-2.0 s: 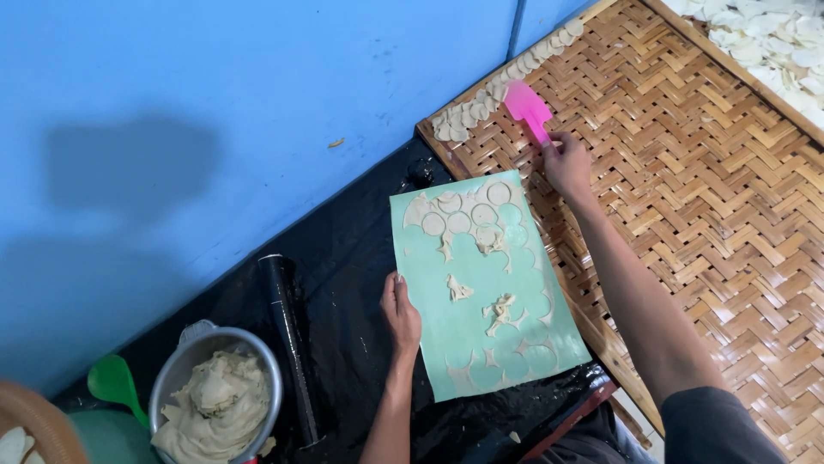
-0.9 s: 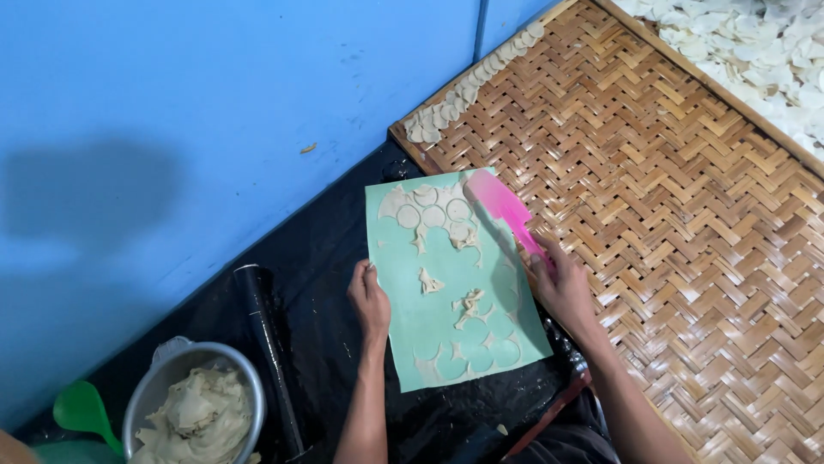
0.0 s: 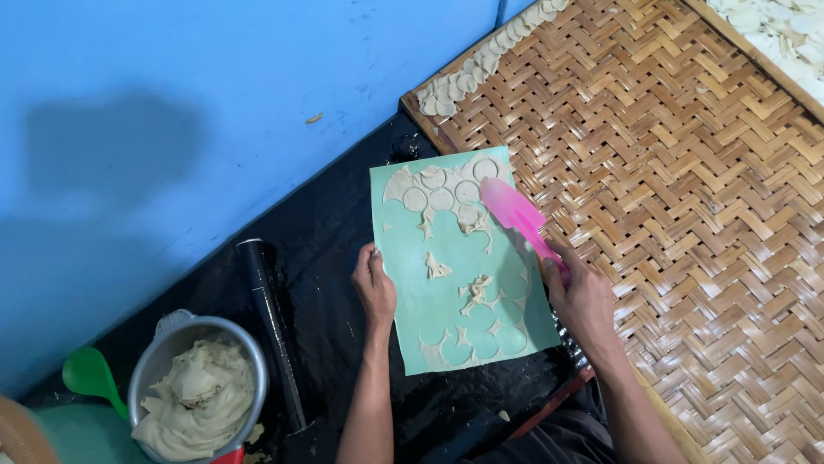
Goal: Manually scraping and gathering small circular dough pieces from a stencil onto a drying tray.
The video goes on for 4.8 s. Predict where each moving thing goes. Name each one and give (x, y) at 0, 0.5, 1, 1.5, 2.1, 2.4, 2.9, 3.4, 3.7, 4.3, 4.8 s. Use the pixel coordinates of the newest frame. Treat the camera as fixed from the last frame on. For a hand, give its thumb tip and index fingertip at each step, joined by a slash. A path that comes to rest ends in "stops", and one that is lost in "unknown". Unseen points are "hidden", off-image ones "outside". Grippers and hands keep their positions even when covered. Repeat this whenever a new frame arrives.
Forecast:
pink plastic spatula: (516, 213) (508, 213) (499, 210) (501, 208) (533, 83) (525, 81) (531, 131) (525, 195) (525, 194) (518, 197) (509, 196)
round dough piece: (467, 192) (467, 192) (461, 192) (465, 186) (509, 59) (500, 61) hidden hidden hidden hidden hidden
right hand: (549, 263)/(551, 240) (541, 257)/(543, 239) (533, 258)/(531, 240) (542, 260)/(530, 249) (549, 126)/(552, 116) (542, 118)/(545, 108) (559, 185)/(559, 164) (550, 244)/(553, 219) (554, 242)/(556, 219) (543, 242)/(544, 222) (535, 242)/(534, 221)

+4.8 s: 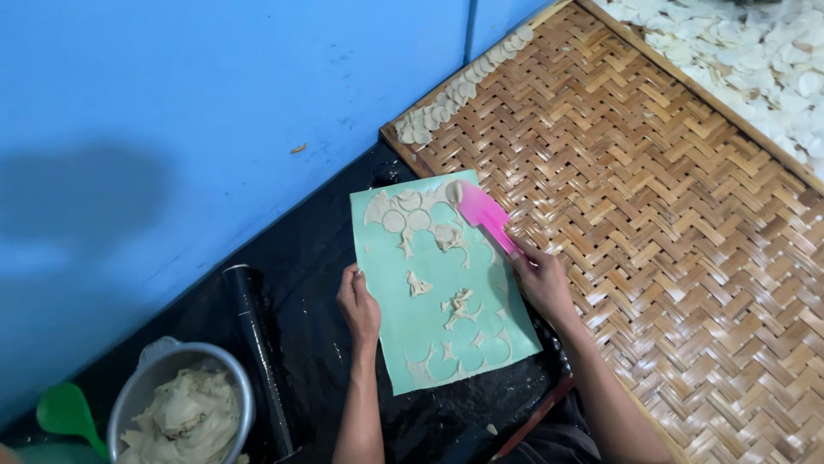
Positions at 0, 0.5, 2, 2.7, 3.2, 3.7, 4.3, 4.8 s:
pink plastic spatula: (485, 213) (492, 211) (492, 214) (502, 127) (500, 96) (477, 201) (459, 232) (452, 231)
round dough piece: (455, 192) (458, 190) (467, 183) (479, 108) (475, 83) hidden hidden hidden
right hand: (512, 254)/(510, 235) (521, 260)/(516, 244) (527, 256)/(511, 247) (523, 169)/(520, 156) (521, 130)/(520, 114) (517, 243)/(513, 223) (504, 272)/(499, 250) (494, 272)/(488, 252)

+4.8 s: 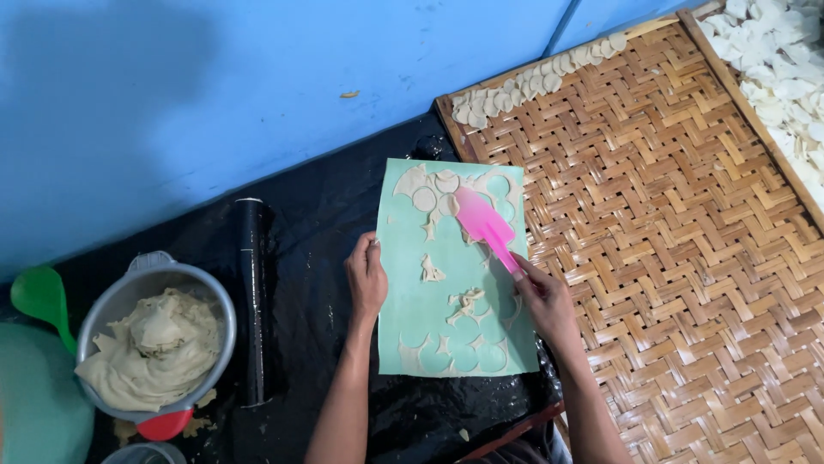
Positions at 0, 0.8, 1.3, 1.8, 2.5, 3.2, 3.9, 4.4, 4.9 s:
pink plastic spatula: (485, 223) (496, 226) (516, 216) (596, 111) (590, 96) (480, 217) (492, 227) (465, 223) (459, 219)
round dough piece: (449, 204) (469, 194) (491, 185) (579, 83) (569, 70) hidden hidden hidden hidden
right hand: (516, 276)/(515, 255) (529, 285)/(515, 265) (546, 276)/(532, 260) (600, 158)/(596, 147) (591, 144)/(610, 116) (515, 271)/(515, 248) (524, 287)/(526, 263) (499, 274)/(498, 253) (490, 270)/(489, 248)

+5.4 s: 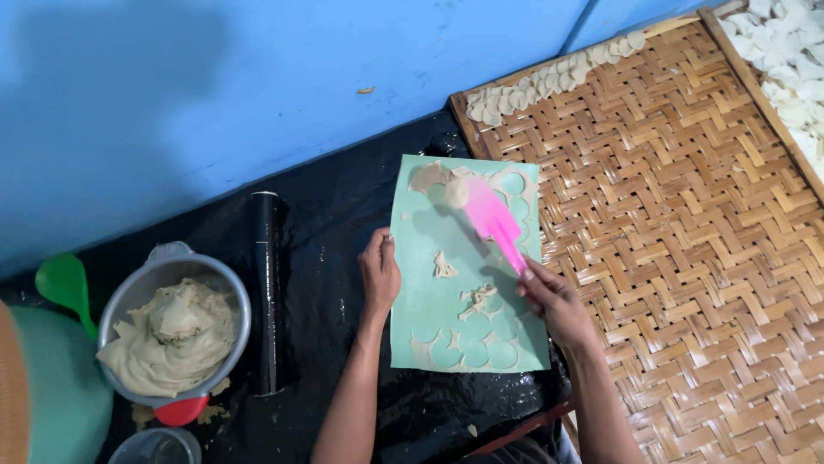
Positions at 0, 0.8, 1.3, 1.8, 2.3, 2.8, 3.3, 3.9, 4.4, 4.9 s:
pink plastic spatula: (492, 218) (613, 93) (608, 112) (500, 223) (513, 186) (508, 208) (519, 212) (496, 208) (482, 227) (482, 234)
round dough piece: (457, 192) (593, 66) hidden hidden hidden hidden hidden hidden hidden hidden
right hand: (528, 276)/(517, 258) (617, 137)/(617, 125) (617, 175)/(624, 155) (537, 278)/(536, 250) (537, 246)/(541, 233) (543, 259)/(544, 242) (551, 268)/(554, 255) (528, 263)/(530, 246) (516, 284)/(516, 266) (526, 283)/(522, 262)

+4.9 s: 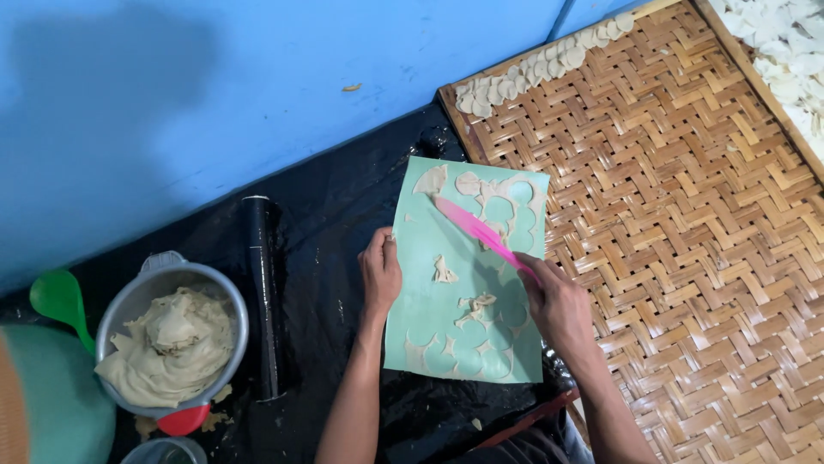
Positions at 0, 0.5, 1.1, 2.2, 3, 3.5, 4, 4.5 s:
pink plastic spatula: (475, 228) (511, 218) (513, 224) (509, 208) (623, 94) (620, 70) (607, 117) (556, 222)
mint green plastic sheet: (470, 271) (471, 271) (470, 276) (470, 272) (474, 273) (475, 271) (474, 271) (455, 285)
round dough piece: (467, 183) (467, 183) (467, 183) (472, 183) (608, 62) (598, 42) (596, 46) hidden
left hand: (389, 236)/(396, 233) (391, 237)/(397, 234) (392, 237)/(398, 235) (391, 237)/(398, 235) (394, 237)/(401, 233) (394, 237)/(401, 233) (392, 238)/(400, 232) (376, 271)/(379, 254)
right hand: (522, 275)/(517, 254) (545, 279)/(544, 264) (560, 275)/(557, 253) (547, 256)/(548, 241) (635, 149)/(633, 143) (635, 110)/(636, 102) (626, 180)/(631, 155) (579, 283)/(585, 267)

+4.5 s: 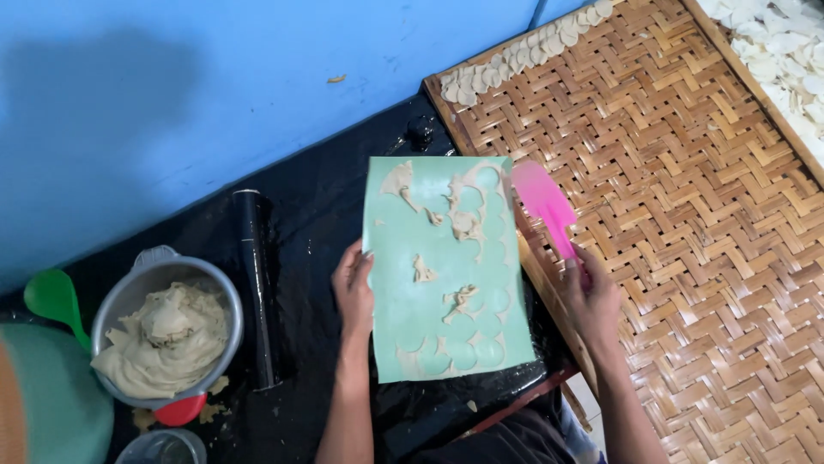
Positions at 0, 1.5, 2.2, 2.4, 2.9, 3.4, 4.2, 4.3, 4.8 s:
pink plastic spatula: (546, 202) (452, 235) (412, 261) (413, 205) (349, 217) (453, 226) (484, 259) (480, 290) (485, 316)
mint green plastic sheet: (447, 268) (393, 286) (393, 283) (390, 278) (394, 273) (381, 268) (391, 260) stops
dough scraps: (466, 226) (389, 224) (364, 272) (365, 257) stops
left hand: (368, 256)/(371, 239) (317, 294)/(311, 273) (316, 287)/(312, 264) (311, 280)/(309, 256) (311, 273)/(306, 253) (319, 271)/(293, 259) (327, 345)/(348, 340) (331, 342)/(347, 338) (343, 338)/(349, 335)
right hand: (570, 262)/(576, 247) (508, 282)/(504, 267) (479, 278)/(459, 254) (471, 242)/(467, 226) (401, 217)/(409, 212) (506, 269)/(510, 262) (531, 303)/(548, 311) (535, 328)/(550, 333) (538, 367)/(552, 372)

